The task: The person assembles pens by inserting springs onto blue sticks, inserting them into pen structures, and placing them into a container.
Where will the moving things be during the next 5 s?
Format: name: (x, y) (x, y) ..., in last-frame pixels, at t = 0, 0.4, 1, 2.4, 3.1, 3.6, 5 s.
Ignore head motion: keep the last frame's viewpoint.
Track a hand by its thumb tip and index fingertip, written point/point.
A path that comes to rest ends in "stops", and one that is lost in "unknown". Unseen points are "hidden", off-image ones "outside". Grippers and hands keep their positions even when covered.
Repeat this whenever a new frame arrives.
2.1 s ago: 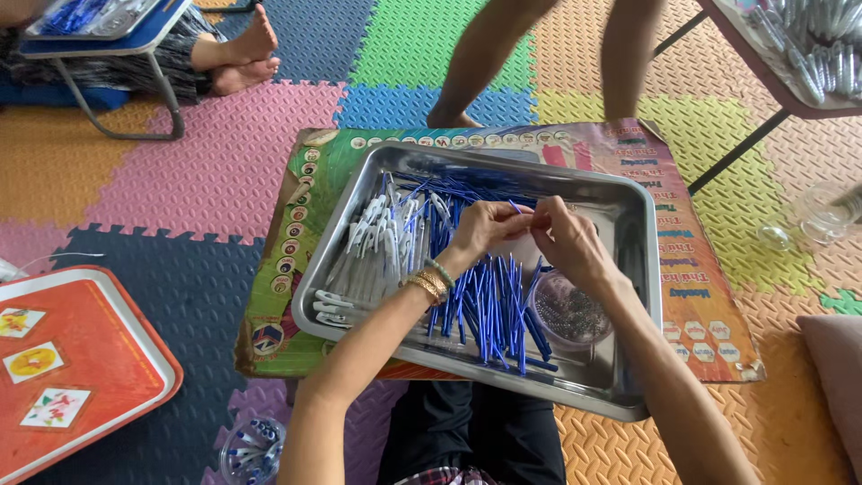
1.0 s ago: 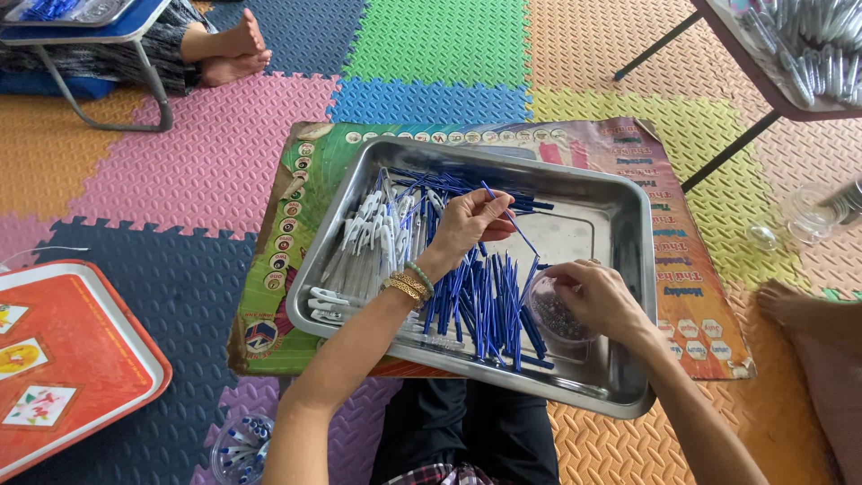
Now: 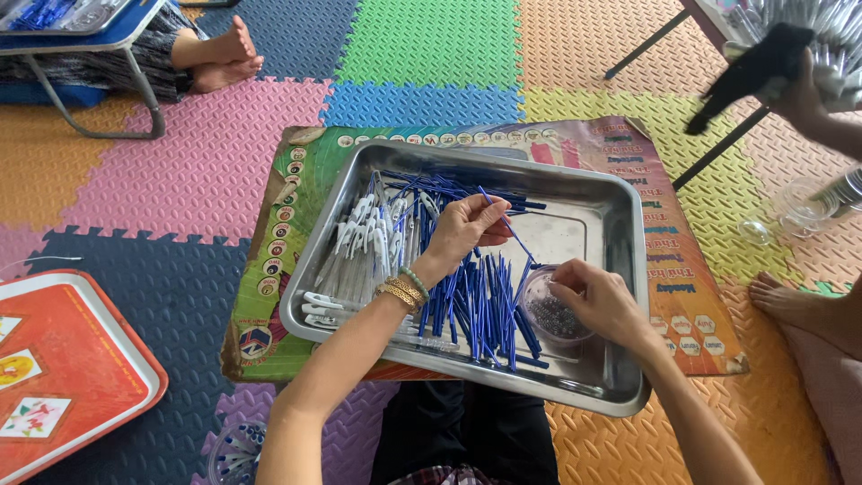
thin blue pen refill: (506, 225) (507, 225) (518, 256) (537, 272) (538, 274) (538, 270) (525, 234)
left hand: (504, 205)/(509, 206) (504, 206)/(509, 208) (524, 228)/(528, 231) (554, 267)/(550, 272) (558, 272)/(550, 280) (553, 266)/(553, 280) (521, 212)/(525, 203)
right hand: (555, 291)/(551, 280) (558, 298)/(557, 288) (553, 293)/(561, 283) (544, 292)/(552, 262) (543, 299)/(558, 272) (551, 291)/(557, 276) (554, 298)/(554, 286)

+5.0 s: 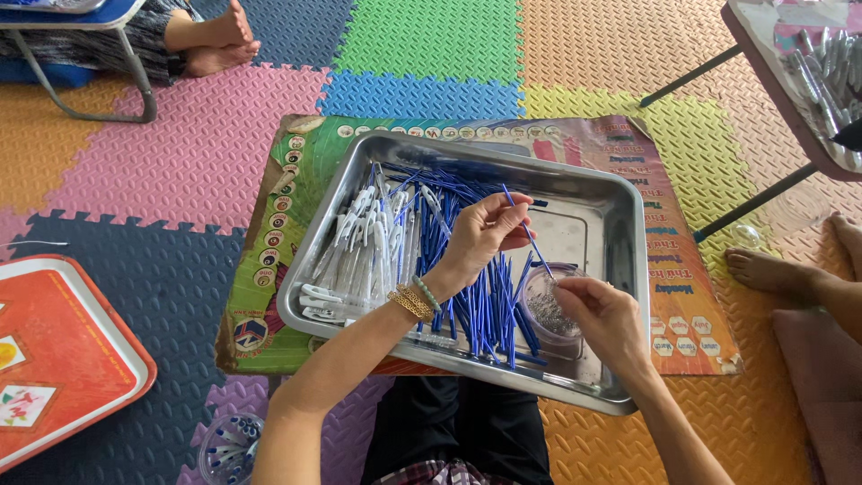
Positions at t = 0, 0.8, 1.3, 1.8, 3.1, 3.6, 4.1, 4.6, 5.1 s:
thin blue pen refill: (528, 232) (482, 175) (429, 155) (408, 139) hidden hidden hidden hidden hidden
clear pen barrel with white clip: (440, 218) (441, 221) (442, 222) (479, 206) (462, 197) (452, 202) (467, 219) (474, 224) (477, 227)
dark blue pen plunger tube: hidden hidden hidden hidden hidden (503, 219) (551, 168) (548, 173) (543, 179)
left hand: (525, 209)/(530, 200) (493, 183)/(499, 169) (431, 147)/(433, 131) (409, 133)/(406, 112) (471, 176)/(454, 130) (469, 180)/(468, 156) (493, 210)/(499, 181) (493, 215)/(505, 191) (491, 209)/(507, 196)
right hand: (554, 296)/(555, 284) (508, 210)/(517, 210) (451, 249)/(459, 237) (504, 246)/(505, 233) (492, 228)/(487, 216) (494, 228)/(493, 213) (557, 165)/(570, 143) (557, 167)/(567, 148) (550, 172)/(553, 156)

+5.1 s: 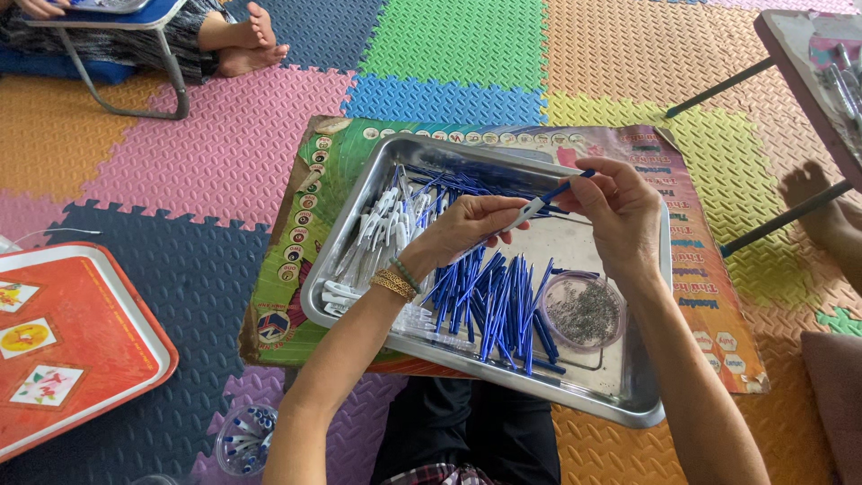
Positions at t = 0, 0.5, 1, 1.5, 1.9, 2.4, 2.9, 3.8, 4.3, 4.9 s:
clear pen barrel with white clip: (498, 232) (503, 235) (503, 243) (506, 248) (503, 246) (502, 246) (504, 244) (505, 241) (505, 234) (495, 215)
left hand: (513, 215)/(529, 202) (514, 220)/(531, 210) (516, 226)/(533, 216) (522, 223)/(539, 216) (519, 217)/(541, 215) (519, 218)/(540, 217) (519, 218)/(539, 213) (520, 220)/(540, 201) (518, 213)/(537, 198) (513, 198)/(518, 153)
right hand: (575, 180)/(578, 163) (592, 174)/(596, 160) (579, 187)/(581, 167) (576, 186)/(589, 169) (570, 182)/(578, 162) (566, 178)/(572, 158) (569, 174)/(577, 153) (553, 171)/(564, 147) (547, 179)/(549, 171) (562, 190)/(570, 160)

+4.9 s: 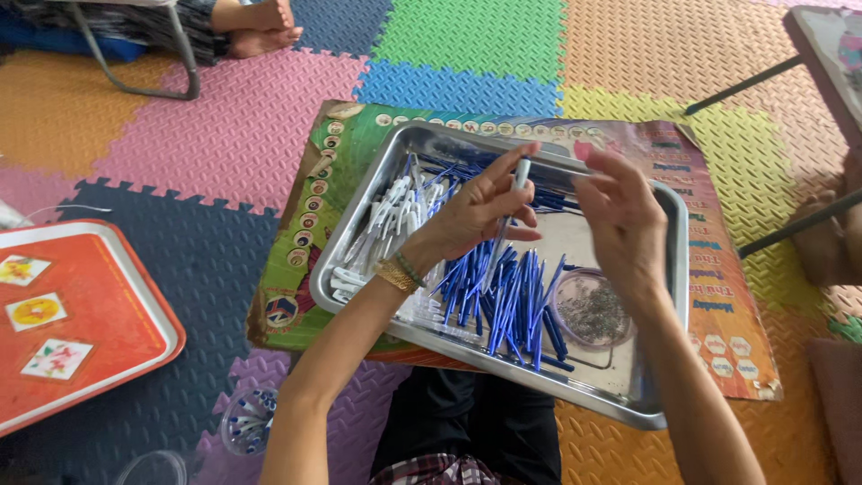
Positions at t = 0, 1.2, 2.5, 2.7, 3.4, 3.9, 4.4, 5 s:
clear pen barrel with white clip: (509, 210) (249, 426) hidden hidden hidden hidden hidden hidden
thin blue pen refill: hidden (561, 268) (536, 224) (517, 168) (497, 175) (505, 186) stops
left hand: (529, 193)/(536, 147) (252, 411)/(247, 410) (523, 238)/(528, 233) (519, 181)/(522, 172) (503, 174)/(500, 173) (511, 185)/(507, 182) (514, 187)/(511, 186) (516, 181)/(511, 179)
right hand: (581, 186)/(591, 156) (569, 267)/(565, 259) (547, 229)/(540, 218) (558, 204)/(562, 186) (573, 297)/(571, 284) (576, 288)/(572, 283) (568, 281)/(565, 280) (553, 252)/(554, 242)

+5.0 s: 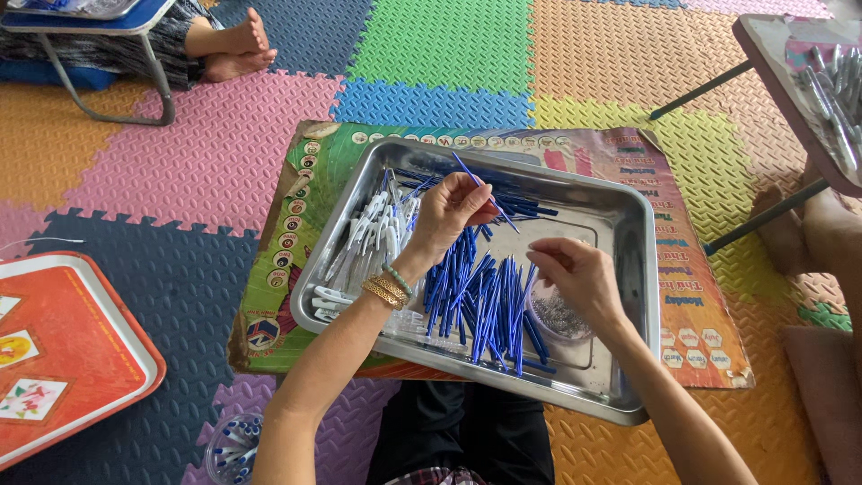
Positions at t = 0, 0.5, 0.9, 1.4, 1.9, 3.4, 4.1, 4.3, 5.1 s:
thin blue pen refill: (485, 191) (489, 194) (462, 172) (423, 146) (423, 143) hidden hidden hidden hidden
clear pen barrel with white clip: hidden hidden hidden (417, 240) (474, 218) (455, 187) (458, 197) (462, 217) (474, 235)
dark blue pen plunger tube: hidden hidden hidden hidden hidden hidden (501, 238) (503, 237) (556, 196)
left hand: (491, 189)/(486, 188) (494, 193)/(494, 189) (460, 161)/(461, 159) (424, 141)/(426, 131) (425, 143)/(426, 125) (462, 168)/(464, 148) (469, 180)/(477, 168) (492, 216)/(491, 203) (501, 233)/(507, 217)
right hand: (532, 256)/(532, 246) (516, 239)/(521, 228) (507, 196)/(499, 201) (397, 267)/(412, 246) (474, 235)/(477, 220) (490, 229)/(485, 218) (502, 236)/(501, 222) (504, 246)/(502, 217) (555, 200)/(561, 177)

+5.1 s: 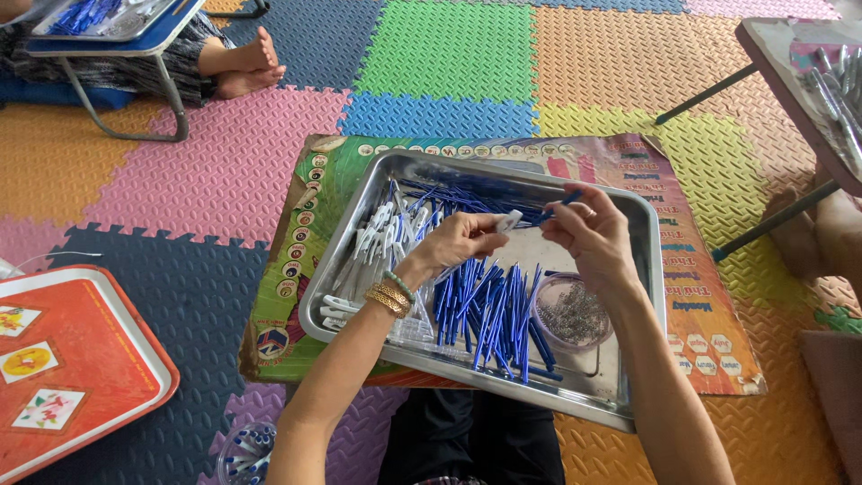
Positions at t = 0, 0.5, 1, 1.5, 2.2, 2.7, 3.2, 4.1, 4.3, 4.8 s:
clear pen barrel with white clip: (478, 244) (484, 242) (489, 240) (496, 242) (496, 243) (500, 238) (493, 240) (146, 408) (223, 455) (262, 449)
left hand: (505, 242)/(511, 226) (506, 238)/(513, 217) (507, 236)/(515, 217) (507, 233)/(523, 225) (506, 232)/(524, 223) (504, 227)/(524, 214) (504, 224)/(517, 211) (160, 403)/(177, 399) (216, 464)/(215, 459) (258, 449)/(263, 459)
right hand: (557, 208)/(564, 186) (580, 194)/(576, 185) (564, 199)/(563, 190) (562, 199)/(563, 185) (562, 196)/(557, 174) (546, 195)/(559, 176) (529, 210)/(533, 195) (543, 234)/(541, 225) (542, 243)/(534, 233) (492, 291)/(484, 281)

